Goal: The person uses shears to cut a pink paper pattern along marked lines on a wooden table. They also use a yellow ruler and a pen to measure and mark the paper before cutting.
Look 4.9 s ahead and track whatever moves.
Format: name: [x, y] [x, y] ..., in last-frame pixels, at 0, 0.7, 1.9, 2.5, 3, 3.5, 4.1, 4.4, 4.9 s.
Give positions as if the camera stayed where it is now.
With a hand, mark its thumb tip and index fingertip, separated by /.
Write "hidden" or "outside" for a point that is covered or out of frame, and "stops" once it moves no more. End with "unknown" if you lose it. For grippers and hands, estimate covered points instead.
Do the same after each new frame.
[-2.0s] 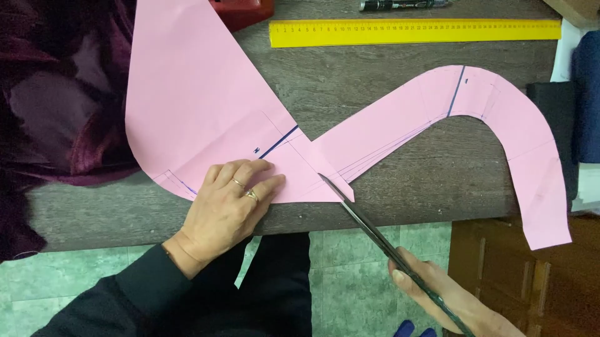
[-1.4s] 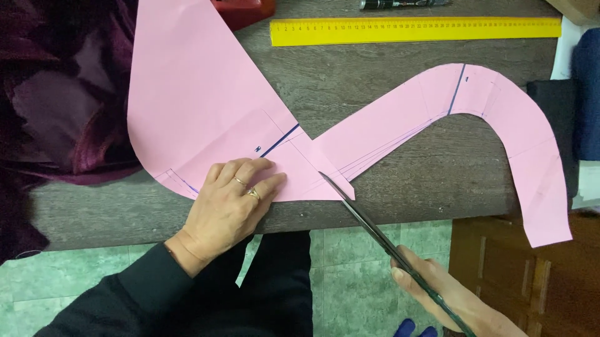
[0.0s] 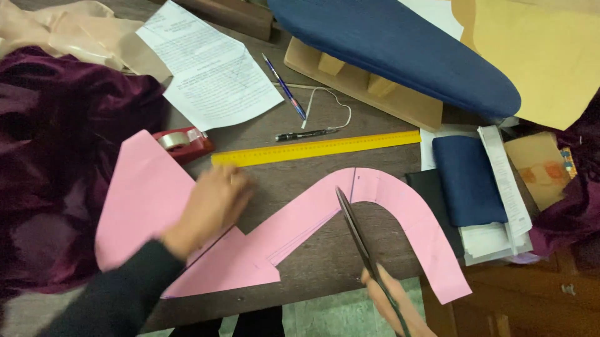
large dark shears with green handles: [371, 265] [404, 149] [354, 198] [367, 203] stops
long yellow ruler: [319, 148] [343, 140] [95, 212] [147, 293] [120, 314] [141, 299] [209, 296] [212, 286] [211, 286]
left hand: [248, 195]/[243, 186] [248, 161]/[227, 158] [86, 242]/[90, 258] [156, 291]/[154, 277] [116, 316]/[120, 308] [141, 303]/[144, 282] [221, 283]/[226, 266] [223, 275]/[229, 258] [223, 278]/[226, 261]
right hand: [374, 292]/[367, 274] [397, 162]/[409, 156] [341, 206]/[356, 208] [357, 209]/[374, 215] stops

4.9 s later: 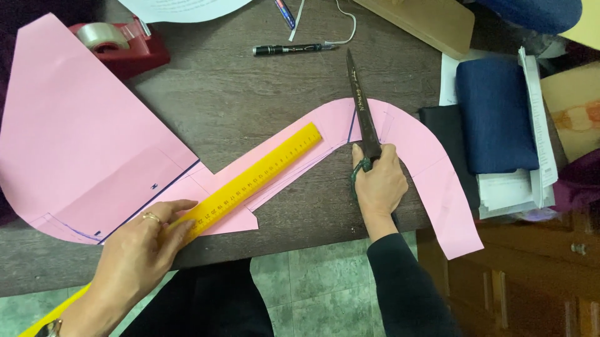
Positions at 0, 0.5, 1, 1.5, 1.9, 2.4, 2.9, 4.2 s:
long yellow ruler: [178, 234] [186, 238] [191, 236] [193, 234] [189, 236] [189, 236] [189, 236] [138, 228]
left hand: [186, 224]/[192, 205] [193, 229]/[200, 209] [197, 228]/[204, 210] [200, 226]/[206, 209] [201, 226]/[205, 211] [200, 227]/[206, 206] [199, 228]/[205, 207] [184, 205]/[189, 188]

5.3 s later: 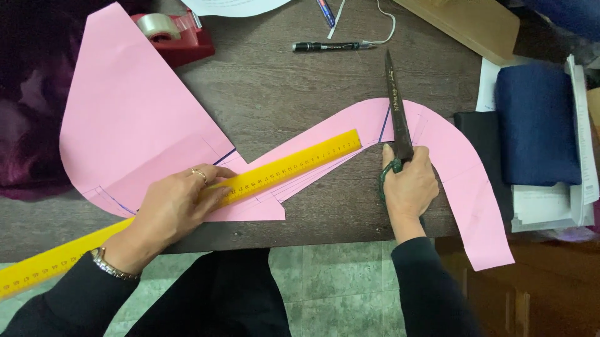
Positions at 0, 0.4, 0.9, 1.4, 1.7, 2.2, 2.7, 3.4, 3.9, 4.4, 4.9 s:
long yellow ruler: [185, 209] [192, 212] [194, 212] [194, 211] [194, 211] [196, 211] [195, 212] [196, 213] [197, 212] [197, 212] [191, 212]

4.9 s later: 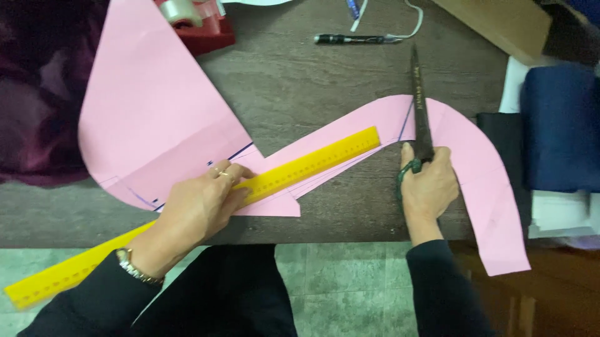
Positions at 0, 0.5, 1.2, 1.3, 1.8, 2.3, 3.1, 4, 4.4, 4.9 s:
long yellow ruler: [208, 208] [220, 203] [211, 206] stops

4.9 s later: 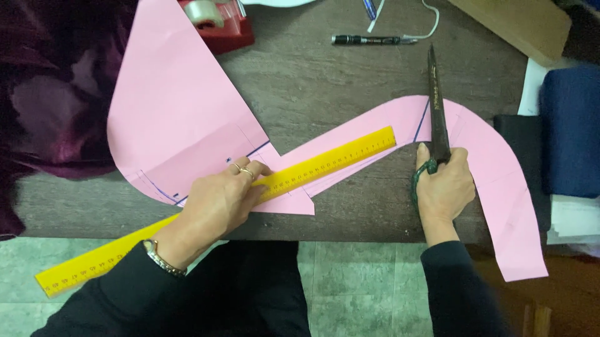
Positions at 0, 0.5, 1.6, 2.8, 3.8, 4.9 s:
large dark shears with green handles: [440, 148] [429, 148] [382, 261] stops
right hand: [422, 147]/[445, 158] [407, 161]/[421, 169] outside/[376, 287] [374, 273]/[396, 293] [393, 303]/[383, 280] [375, 276]/[398, 301]

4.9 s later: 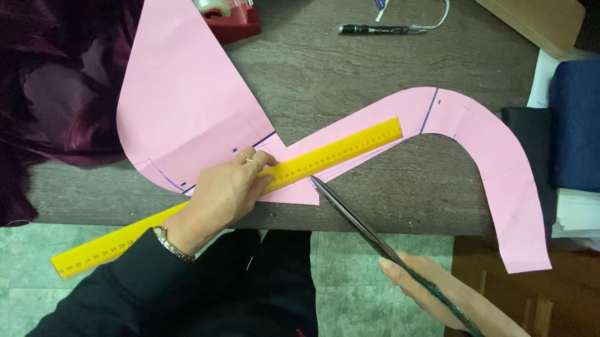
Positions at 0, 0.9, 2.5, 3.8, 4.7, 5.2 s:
large dark shears with green handles: [386, 251] [391, 272] [387, 256] [386, 263] [357, 261] [358, 260]
long yellow ruler: [239, 190] [50, 71] [51, 67] stops
left hand: [263, 178]/[271, 164] [92, 70]/[89, 50] [290, 206]/[273, 187] [286, 203]/[268, 193] [262, 182]/[263, 179] [262, 181]/[261, 178]
right hand: [379, 265]/[402, 289] [447, 326]/[404, 289] [385, 267]/[384, 280] [387, 279]/[386, 289] [349, 271]/[359, 291] [349, 268]/[363, 289]

